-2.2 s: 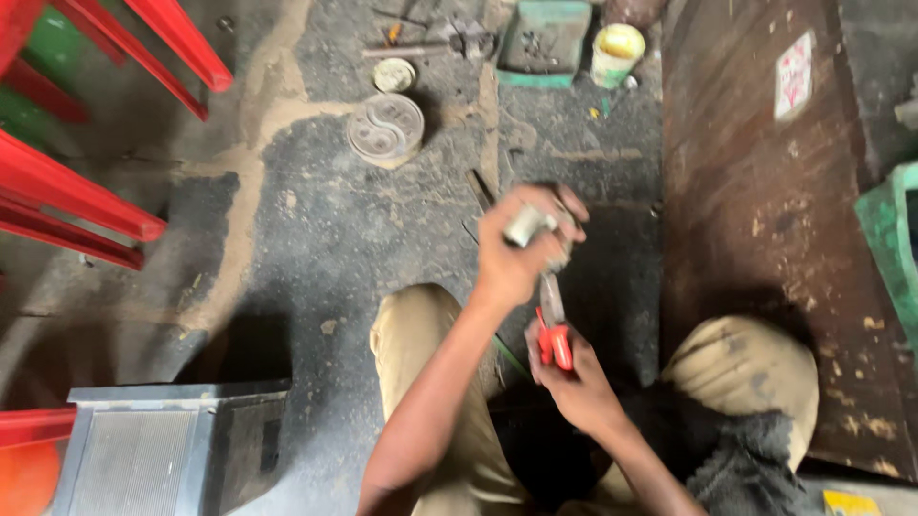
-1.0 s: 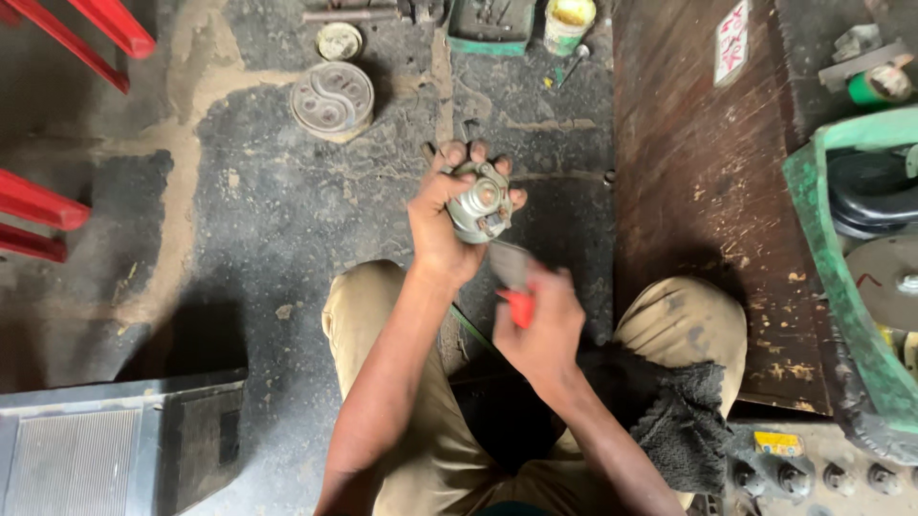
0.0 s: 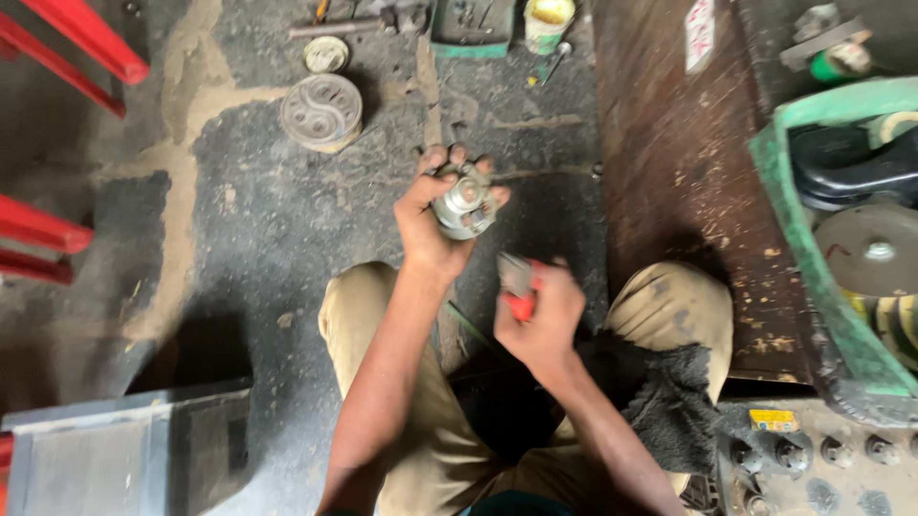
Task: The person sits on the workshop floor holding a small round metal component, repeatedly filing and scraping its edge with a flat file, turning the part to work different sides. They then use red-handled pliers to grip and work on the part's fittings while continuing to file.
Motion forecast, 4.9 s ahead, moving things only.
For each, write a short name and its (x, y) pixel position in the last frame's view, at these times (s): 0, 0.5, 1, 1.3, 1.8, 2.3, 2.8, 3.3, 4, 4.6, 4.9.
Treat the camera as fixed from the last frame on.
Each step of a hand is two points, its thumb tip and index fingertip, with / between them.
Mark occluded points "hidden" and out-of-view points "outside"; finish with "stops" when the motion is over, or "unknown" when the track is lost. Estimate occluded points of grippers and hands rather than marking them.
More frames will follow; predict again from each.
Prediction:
round metal horn component: (463, 201) (469, 206) (470, 204) (473, 206) (469, 206) (465, 207) (453, 207) (462, 205) (467, 221) (447, 219) (454, 223)
red-handled pliers: (519, 290) (506, 265) (505, 278) (505, 269) (538, 286) (538, 287) (522, 274) (512, 279) (527, 309) (525, 275) (514, 263)
left hand: (450, 185)/(442, 165) (451, 188)/(443, 170) (448, 187)/(441, 169) (454, 191)/(445, 174) (450, 184)/(449, 176) (449, 175)/(454, 165) (425, 168)/(440, 167) (430, 166)/(465, 179) (442, 185)/(465, 194) (417, 179)/(457, 186) (422, 183)/(456, 189)
right hand: (508, 277)/(528, 269) (503, 285)/(527, 265) (504, 282)/(528, 271) (504, 282)/(526, 275) (506, 281)/(537, 266) (513, 278)/(539, 262) (506, 283)/(529, 272) (510, 292)/(526, 257) (522, 295)/(533, 272) (515, 285)/(530, 253) (521, 299)/(542, 240)

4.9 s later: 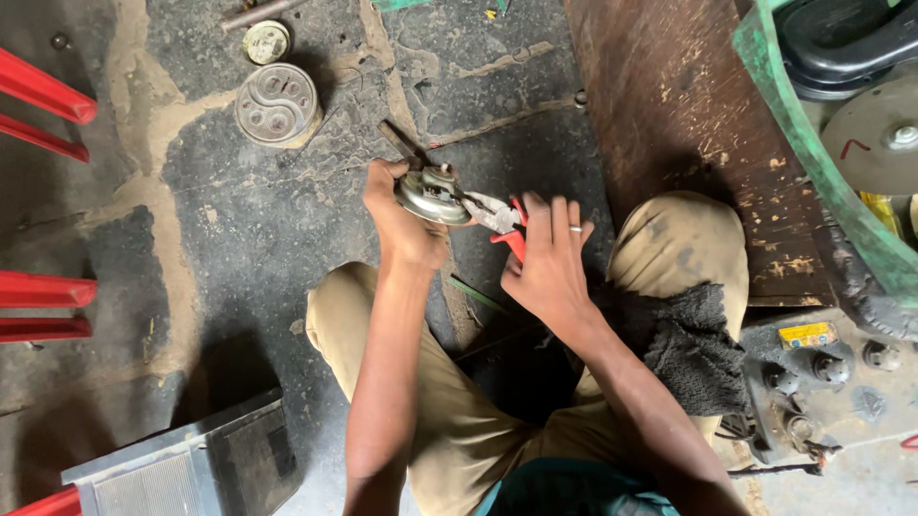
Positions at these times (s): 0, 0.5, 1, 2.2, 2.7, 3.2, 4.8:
round metal horn component: (433, 196) (438, 197) (433, 204) (438, 198) (462, 192) (400, 187) (458, 164)
red-handled pliers: (506, 224) (507, 224) (503, 238) (682, 286) hidden hidden hidden
left hand: (389, 162)/(428, 159) (400, 162)/(424, 164) (397, 166)/(419, 165) (413, 170)/(425, 145) (450, 157)/(455, 127) (344, 151)/(392, 131) (449, 124)/(449, 109)
right hand: (522, 258)/(530, 193) (527, 240)/(532, 196) (522, 245)/(531, 229) (660, 311)/(669, 269) outside (781, 333)/(783, 258) unknown

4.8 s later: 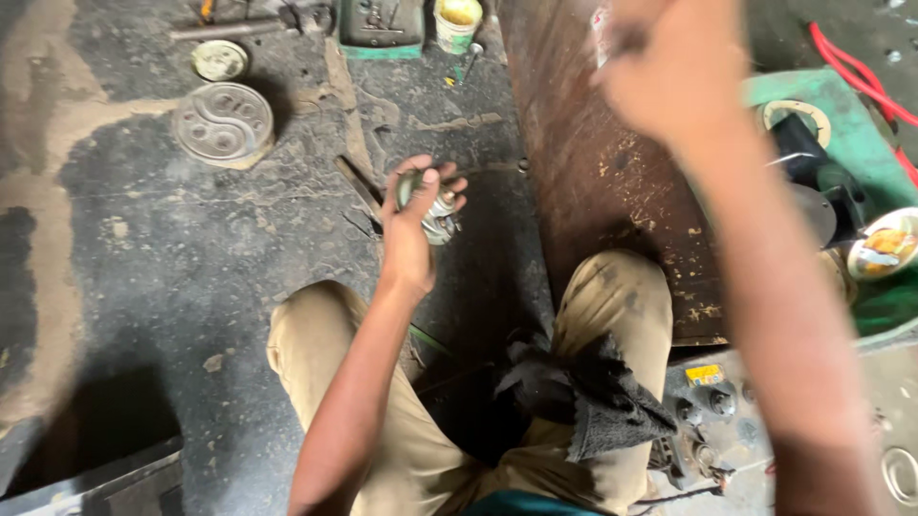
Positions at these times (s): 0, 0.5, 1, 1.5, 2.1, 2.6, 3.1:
round metal horn component: (429, 206) (431, 196) (466, 227) (459, 238) (432, 212) (408, 190) (439, 203)
small grey piece of sandpaper: hidden (495, 194) (480, 193) (490, 221) (532, 187) (484, 217) (473, 222)
left hand: (427, 169)/(424, 156) (455, 177)/(440, 155) (478, 207)/(472, 212) (485, 229)/(476, 216) (445, 192)/(442, 175) (393, 195)/(378, 169) (432, 233)/(415, 187)

